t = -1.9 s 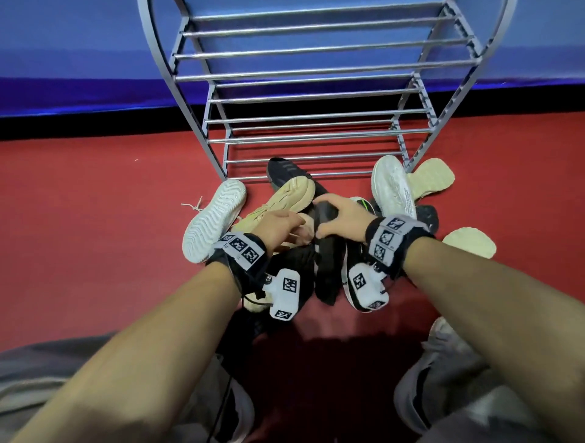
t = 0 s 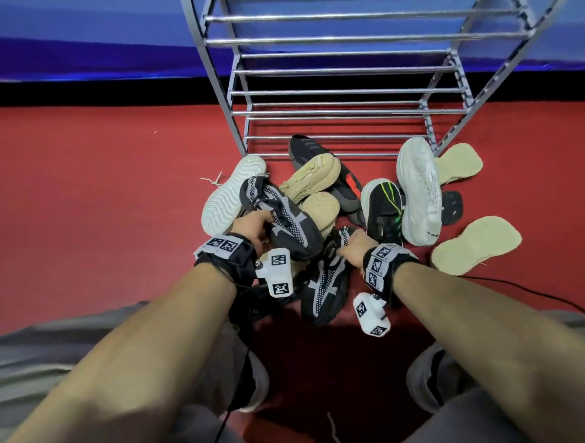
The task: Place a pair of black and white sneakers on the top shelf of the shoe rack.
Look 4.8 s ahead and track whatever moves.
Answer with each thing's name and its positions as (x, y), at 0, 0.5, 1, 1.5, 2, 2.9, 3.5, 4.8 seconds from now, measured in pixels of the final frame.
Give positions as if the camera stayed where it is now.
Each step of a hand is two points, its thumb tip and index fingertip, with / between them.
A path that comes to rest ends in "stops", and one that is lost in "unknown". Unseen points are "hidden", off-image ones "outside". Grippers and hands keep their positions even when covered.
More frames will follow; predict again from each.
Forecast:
black and white sneaker: (282, 217) (282, 229) (289, 230) (307, 140) (283, 15) outside outside outside
black and white sneaker: (327, 279) (333, 275) (337, 275) (389, 142) (392, 27) outside (314, 2) outside
left hand: (274, 223)/(274, 221) (275, 232)/(273, 226) (279, 234)/(280, 224) (293, 146)/(306, 130) (272, 10)/outside outside (265, 20)/(259, 32) (219, 34)/(220, 29)
right hand: (334, 254)/(348, 249) (336, 247)/(357, 229) (353, 244)/(353, 219) (434, 110)/(439, 107) outside outside outside/(350, 3) (277, 17)/(287, 17)

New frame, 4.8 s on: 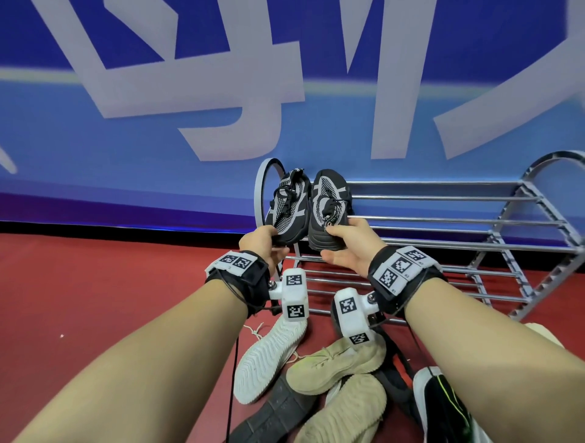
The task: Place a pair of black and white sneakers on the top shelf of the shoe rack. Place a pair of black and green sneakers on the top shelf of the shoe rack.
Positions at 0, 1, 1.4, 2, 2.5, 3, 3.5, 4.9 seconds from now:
black and green sneaker: (443, 408) (443, 408) (443, 408) (443, 408) (431, 435) outside (403, 414) (415, 407)
white sneaker: (507, 421) (507, 421) (507, 421) (507, 421) (507, 421) (507, 421) (502, 402) outside
left hand: (277, 237)/(278, 235) (304, 240)/(299, 248) (426, 302)/(421, 304) (432, 428)/(432, 426) outside outside (403, 430)/(403, 428) (423, 433)/(414, 419)
right hand: (324, 230)/(333, 224) (350, 253)/(355, 241) (457, 323)/(455, 321) (492, 439)/(495, 437) outside/(489, 431) outside outside/(467, 407) outside/(537, 442)

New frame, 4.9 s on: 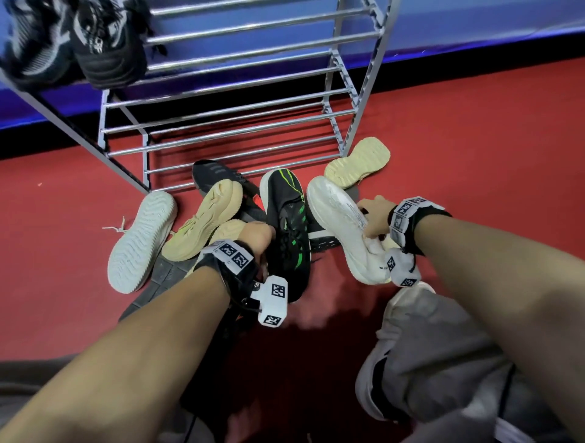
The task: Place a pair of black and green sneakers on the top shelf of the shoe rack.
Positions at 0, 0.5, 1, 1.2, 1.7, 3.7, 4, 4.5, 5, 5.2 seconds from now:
black and green sneaker: (287, 233) (265, 230) (273, 233) (274, 232) (267, 221) (189, 13) (195, 22) (188, 18) (163, 8) (161, 5)
black and green sneaker: (324, 239) (324, 239) (345, 247) (351, 245) (347, 238) outside outside outside outside outside
white sneaker: (347, 228) (305, 246) stops
left hand: (279, 243)/(275, 237) (247, 239)/(250, 238) (259, 240)/(261, 235) (262, 236)/(264, 233) (260, 236)/(262, 230) (175, 34)/(175, 32) (195, 56)/(196, 38) (225, 88)/(225, 87) (183, 69)/(183, 73) (179, 61)/(183, 67)

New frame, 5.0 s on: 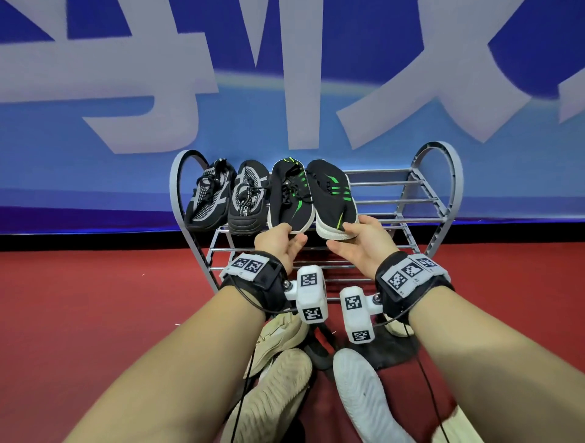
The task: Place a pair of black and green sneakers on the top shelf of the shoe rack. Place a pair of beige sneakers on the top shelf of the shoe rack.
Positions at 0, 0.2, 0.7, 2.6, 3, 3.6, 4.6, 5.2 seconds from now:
beige sneaker: (272, 397) (272, 397) (272, 397) (257, 375) (299, 354) (309, 354) (328, 340) (335, 339)
left hand: (292, 229)/(290, 230) (292, 225)/(291, 226) (295, 243)/(294, 246) (223, 342)/(221, 344) (242, 339)/(244, 337) (290, 385)/(287, 358) (254, 345)/(244, 322) (237, 361)/(233, 348)
right hand: (342, 227)/(346, 218) (339, 225)/(339, 218) (334, 236)/(336, 223) (280, 401)/(288, 375) (307, 371)/(313, 376) (324, 372)/(309, 365) (341, 361)/(329, 338) (343, 357)/(337, 341)

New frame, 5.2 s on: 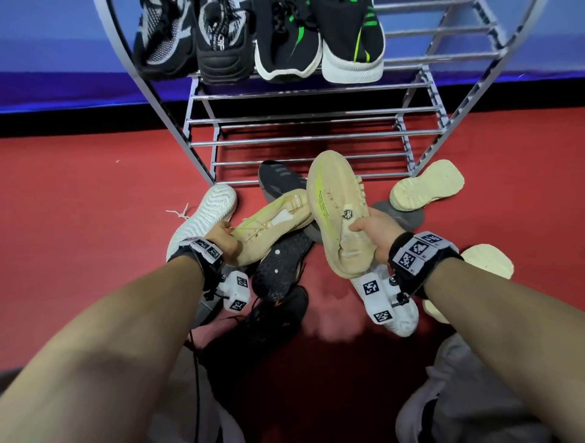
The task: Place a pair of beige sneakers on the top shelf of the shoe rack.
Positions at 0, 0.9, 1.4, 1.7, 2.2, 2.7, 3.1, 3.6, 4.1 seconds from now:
beige sneaker: (341, 214) (346, 215) (408, 195) (473, 115) outside outside outside outside (428, 18)
beige sneaker: (271, 227) (273, 244) (365, 270) (536, 247) outside (500, 39) outside outside outside
left hand: (237, 241)/(232, 229) (259, 253)/(253, 241) (313, 223)/(307, 218) (383, 178)/(386, 191) (542, 26)/outside outside outside (426, 7)/(424, 23) (427, 12)/(418, 28)
right hand: (349, 230)/(344, 215) (356, 238)/(347, 214) (436, 224)/(419, 194) (530, 152)/(491, 126) outside/(546, 5) outside outside (481, 24)/(498, 7) (501, 18)/outside

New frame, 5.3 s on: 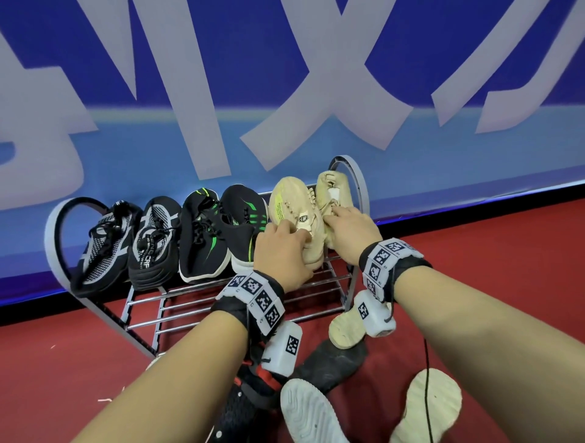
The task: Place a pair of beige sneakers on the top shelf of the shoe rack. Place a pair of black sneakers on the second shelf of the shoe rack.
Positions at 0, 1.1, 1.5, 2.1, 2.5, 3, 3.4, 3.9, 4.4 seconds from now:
beige sneaker: (296, 217) (294, 211) (294, 215) (287, 243) stops
beige sneaker: (335, 201) (326, 200) (328, 204) (331, 217) (331, 217) (331, 217) (331, 217) hidden hidden
black sneaker with red accents: (261, 379) (261, 379) (261, 379) (261, 379) (261, 379) (261, 379) (261, 379) (261, 379) (237, 361)
left hand: (317, 267)/(307, 238) (313, 252)/(303, 228) (307, 258)/(306, 226) (257, 329)/(268, 288) (201, 428)/(204, 393) outside outside outside outside
right hand: (330, 236)/(325, 224) (344, 239)/(322, 219) (345, 254)/(327, 227) (289, 313)/(269, 278) (254, 388)/(233, 352) outside/(203, 427) outside/(213, 428) (228, 425)/(221, 399) (257, 410)/(258, 380)

